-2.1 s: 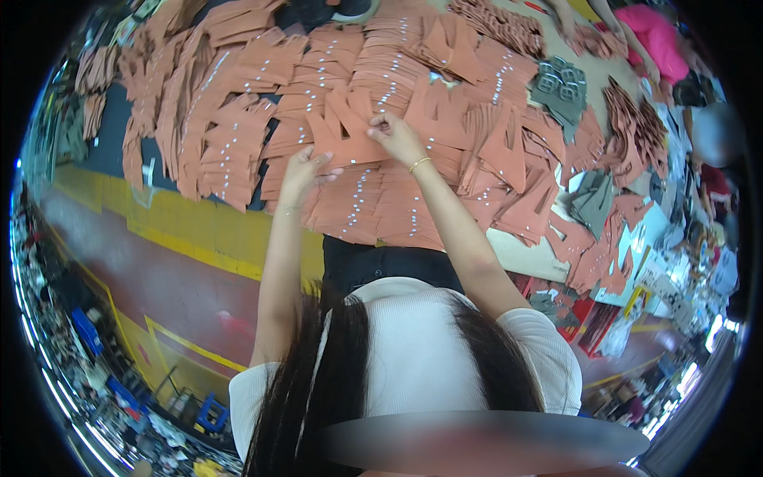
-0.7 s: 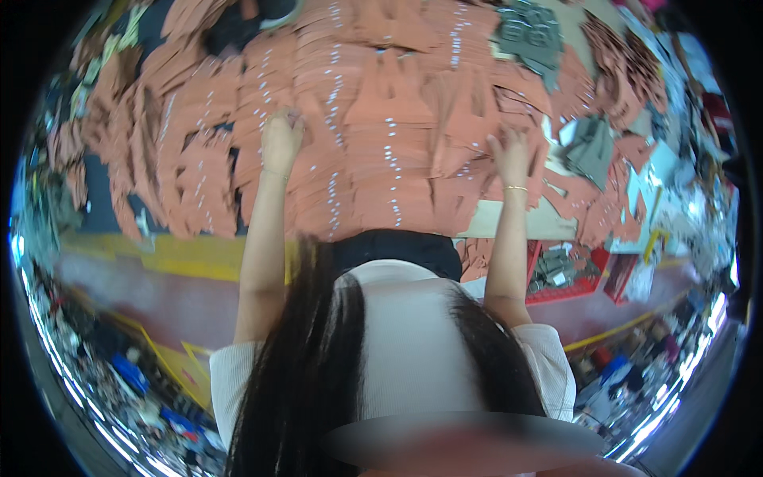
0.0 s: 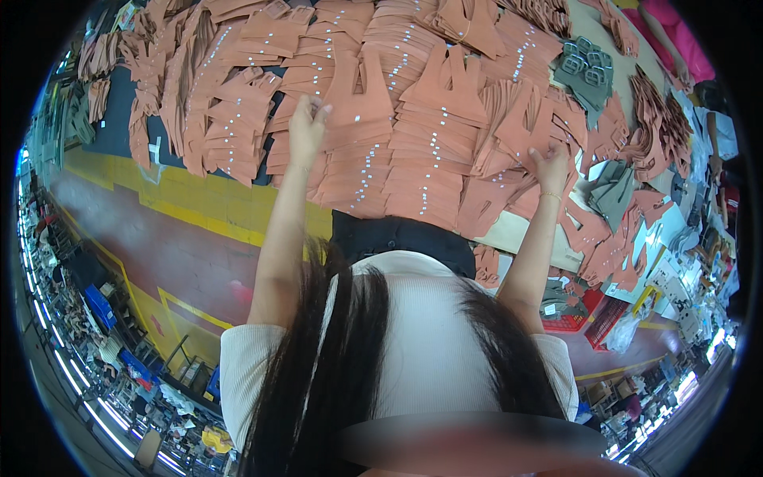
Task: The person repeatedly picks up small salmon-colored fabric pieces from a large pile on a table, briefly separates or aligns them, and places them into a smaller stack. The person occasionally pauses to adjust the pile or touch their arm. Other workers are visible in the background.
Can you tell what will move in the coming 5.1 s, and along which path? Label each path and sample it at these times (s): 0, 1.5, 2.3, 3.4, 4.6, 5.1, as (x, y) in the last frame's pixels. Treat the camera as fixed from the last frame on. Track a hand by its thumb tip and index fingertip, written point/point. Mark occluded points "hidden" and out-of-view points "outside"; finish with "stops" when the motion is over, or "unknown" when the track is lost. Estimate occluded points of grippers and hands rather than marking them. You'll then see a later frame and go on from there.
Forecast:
small bunch of salmon fabric pieces: (525, 131) (525, 125) (520, 128) (520, 131) (536, 121) (340, 64)
salmon slotted fabric piece: (356, 99) (358, 95) (354, 83) (353, 80) (360, 74) (344, 96)
left hand: (331, 111)/(321, 109) (330, 120)/(325, 100) (329, 108)/(314, 99) (329, 101)/(321, 97) (330, 87)/(331, 82) (306, 97)/(324, 102)
right hand: (530, 149)/(548, 147) (529, 148)/(548, 145) (531, 143)/(546, 142) (534, 134)/(548, 131) (550, 121)/(560, 116) (352, 51)/(360, 44)

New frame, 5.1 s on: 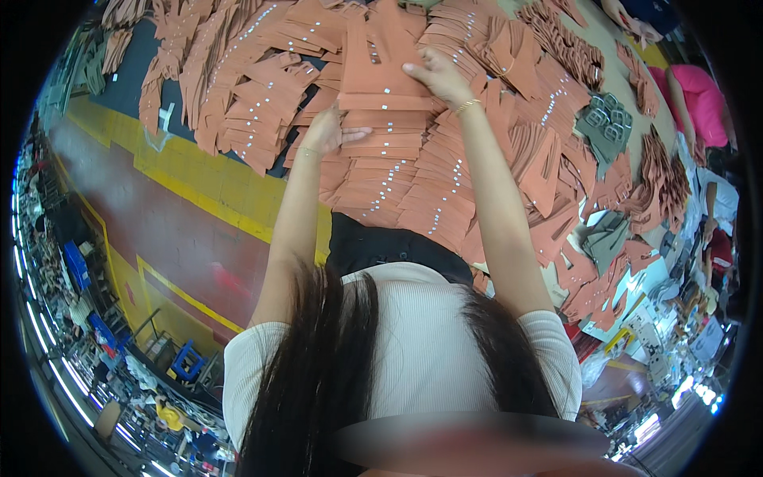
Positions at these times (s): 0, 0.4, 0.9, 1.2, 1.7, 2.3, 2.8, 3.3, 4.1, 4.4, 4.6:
small bunch of salmon fabric pieces: (384, 72) (390, 90) (388, 94) (461, 73) (590, 188) (567, 180) (539, 176) (549, 174) (392, 97) stops
salmon slotted fabric piece: (377, 104) (383, 116) (380, 119) (389, 93) (519, 86) (486, 114) stops
salmon slotted fabric piece: hidden hidden hidden hidden hidden hidden (389, 101) (388, 104) (378, 124) stops
left hand: (340, 96)/(354, 104) (345, 96)/(358, 104) (363, 113)/(363, 113) (381, 94)/(377, 87) (490, 88)/(487, 82) (448, 112)/(439, 99) (358, 114)/(349, 102) (359, 93)/(350, 84) (354, 109)/(356, 114) (360, 114)/(359, 117) (361, 118)/(358, 120)
right hand: (401, 62)/(407, 57) (402, 85)/(411, 75) (402, 90)/(411, 78) (483, 84)/(488, 81) (602, 207)/(601, 206) (579, 201)/(576, 195) (548, 192)/(557, 194) (558, 191)/(565, 193) (412, 95)/(417, 93) (414, 99)/(418, 96) (413, 104)/(423, 95)

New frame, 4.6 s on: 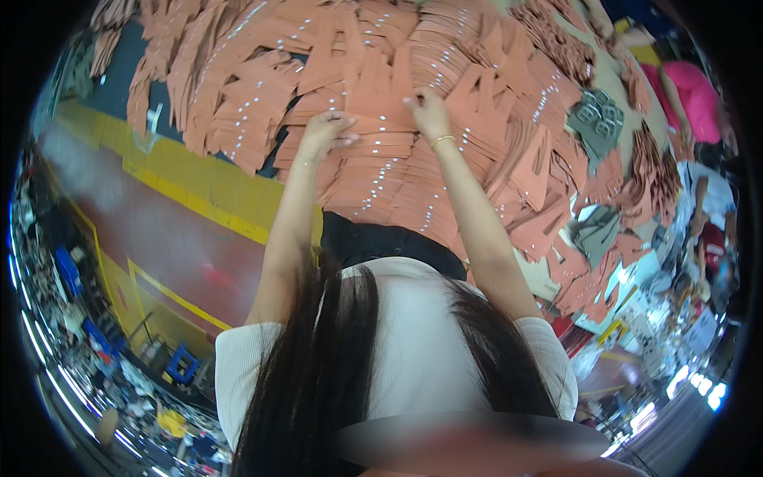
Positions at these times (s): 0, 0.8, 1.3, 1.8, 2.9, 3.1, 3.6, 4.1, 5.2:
small bunch of salmon fabric pieces: (384, 99) (585, 222) (584, 201) (531, 178) (516, 106) (430, 68) (395, 101) (394, 104) (390, 108)
salmon slotted fabric piece: (373, 125) (486, 103) (477, 108) stops
salmon slotted fabric piece: hidden (390, 129) (390, 129) (390, 129) (381, 121) (378, 126) (382, 133) (378, 138) (376, 139)
left hand: (352, 116)/(348, 118) (456, 97)/(449, 93) (440, 98)/(435, 92) (393, 90)/(386, 71) (360, 129)/(361, 132) (360, 131)/(362, 131) (352, 128)/(357, 126) (347, 122)/(360, 124) (344, 123)/(360, 125)
right hand: (403, 101)/(413, 92) (594, 233)/(594, 231) (589, 220)/(588, 219) (536, 181)/(548, 180) (543, 123)/(552, 120) (470, 78)/(471, 71) (411, 106)/(415, 101) (410, 109)/(415, 103) (407, 111)/(410, 105)

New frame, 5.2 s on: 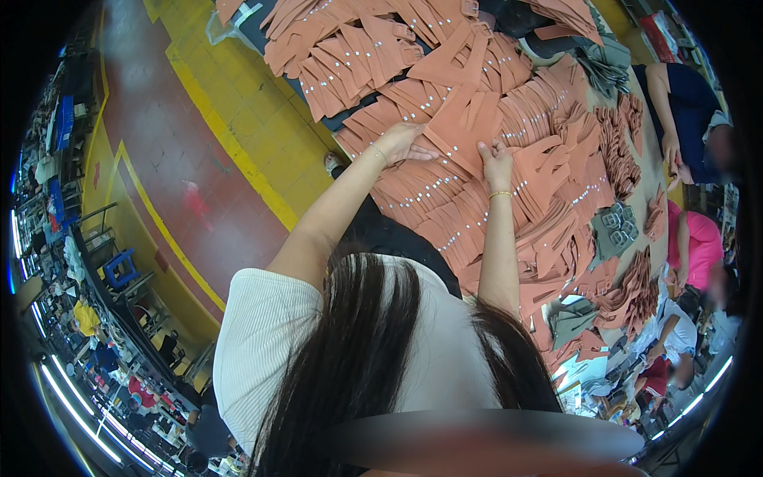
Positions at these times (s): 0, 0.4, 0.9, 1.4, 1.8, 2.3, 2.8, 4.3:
small bunch of salmon fabric pieces: (465, 132) (465, 133) (464, 132) (463, 130) (462, 132) (460, 132) (583, 203) (585, 261)
salmon slotted fabric piece: (448, 151) (449, 152) (449, 151) (450, 150) (447, 151) (448, 151) (535, 139) (533, 168)
left hand: (427, 123)/(435, 132) (424, 121)/(430, 128) (426, 122)/(429, 130) (427, 123)/(431, 132) (426, 122)/(430, 130) (433, 137)/(431, 138) (518, 122)/(516, 116) (512, 154)/(511, 146)

